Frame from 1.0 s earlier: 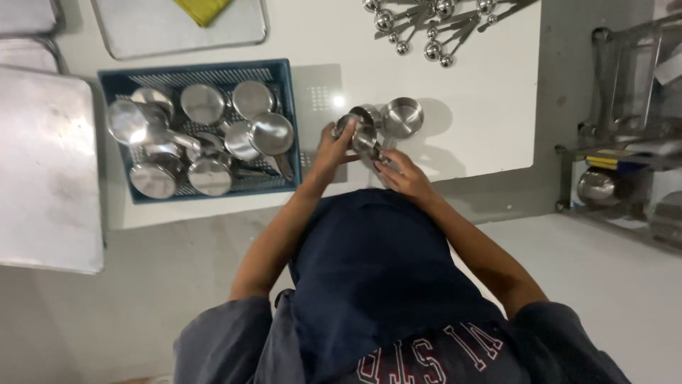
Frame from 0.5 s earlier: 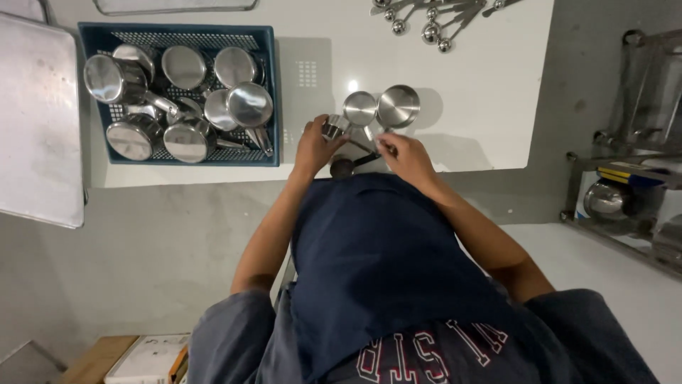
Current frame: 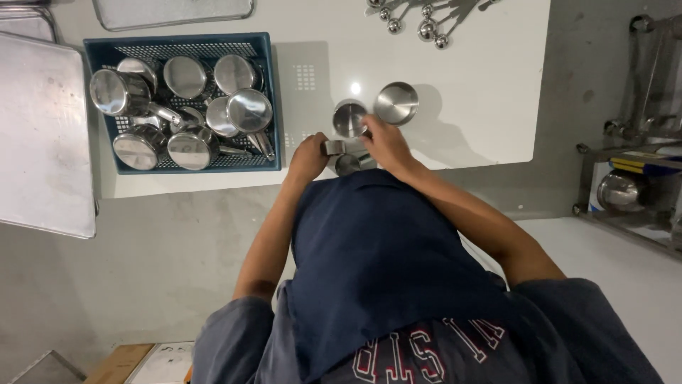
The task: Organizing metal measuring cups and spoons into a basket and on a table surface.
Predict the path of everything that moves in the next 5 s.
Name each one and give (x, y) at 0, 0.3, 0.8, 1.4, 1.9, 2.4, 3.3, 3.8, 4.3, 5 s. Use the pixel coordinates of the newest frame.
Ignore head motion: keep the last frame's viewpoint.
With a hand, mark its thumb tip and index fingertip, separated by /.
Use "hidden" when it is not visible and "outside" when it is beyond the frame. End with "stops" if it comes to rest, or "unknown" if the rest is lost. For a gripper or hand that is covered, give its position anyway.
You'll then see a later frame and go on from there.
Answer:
steel measuring cup set on a ring: (368, 124) (385, 119) (381, 122) (380, 118) (384, 113) (387, 103) (390, 103) (380, 96) (386, 92) (388, 89)
left hand: (328, 151)/(325, 143) (326, 146)/(326, 134) (343, 123)/(338, 102) (331, 137)/(337, 118) (344, 128)/(343, 124) (352, 110)/(351, 112) (349, 158)/(348, 146) (321, 108)/(329, 96) (358, 97)/(363, 82) (386, 99)/(369, 61)
right hand: (361, 137)/(365, 125) (390, 137)/(401, 123) (389, 135)/(391, 125) (350, 141)/(344, 143) (357, 137)/(352, 139) (388, 118)/(392, 110) (396, 111)/(400, 94) (394, 112)/(398, 104) (367, 119)/(361, 114) (386, 111)/(373, 115)

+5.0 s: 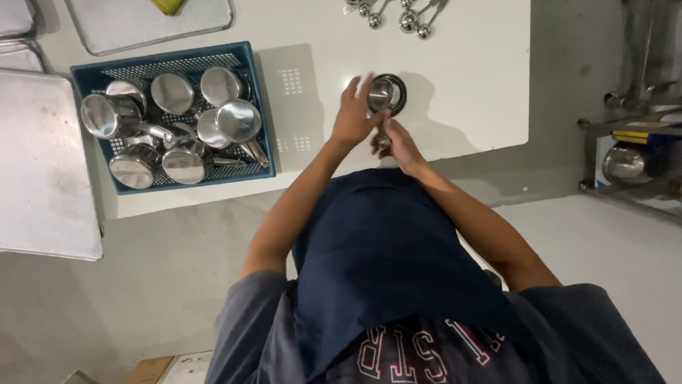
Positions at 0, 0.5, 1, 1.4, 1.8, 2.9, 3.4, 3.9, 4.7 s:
steel measuring cup set on a ring: (386, 100) (391, 102) (391, 98) (398, 99) (377, 105) (158, 132) (119, 115) (97, 110) (120, 83)
left hand: (385, 111)/(365, 74) (396, 112)/(400, 83) (365, 79)/(362, 74) (363, 77)/(383, 90) (361, 95)/(362, 86) (121, 158)/(100, 146) (103, 148)/(55, 105) (129, 125)/(103, 101) (154, 106)/(133, 88)
right hand: (386, 122)/(374, 126) (394, 120)/(379, 127) (392, 124)/(385, 134) (388, 129)/(389, 135) (394, 120)/(374, 140) (188, 155)/(186, 146) (170, 143)/(166, 128) (161, 150)/(152, 136) (286, 131)/(285, 119)

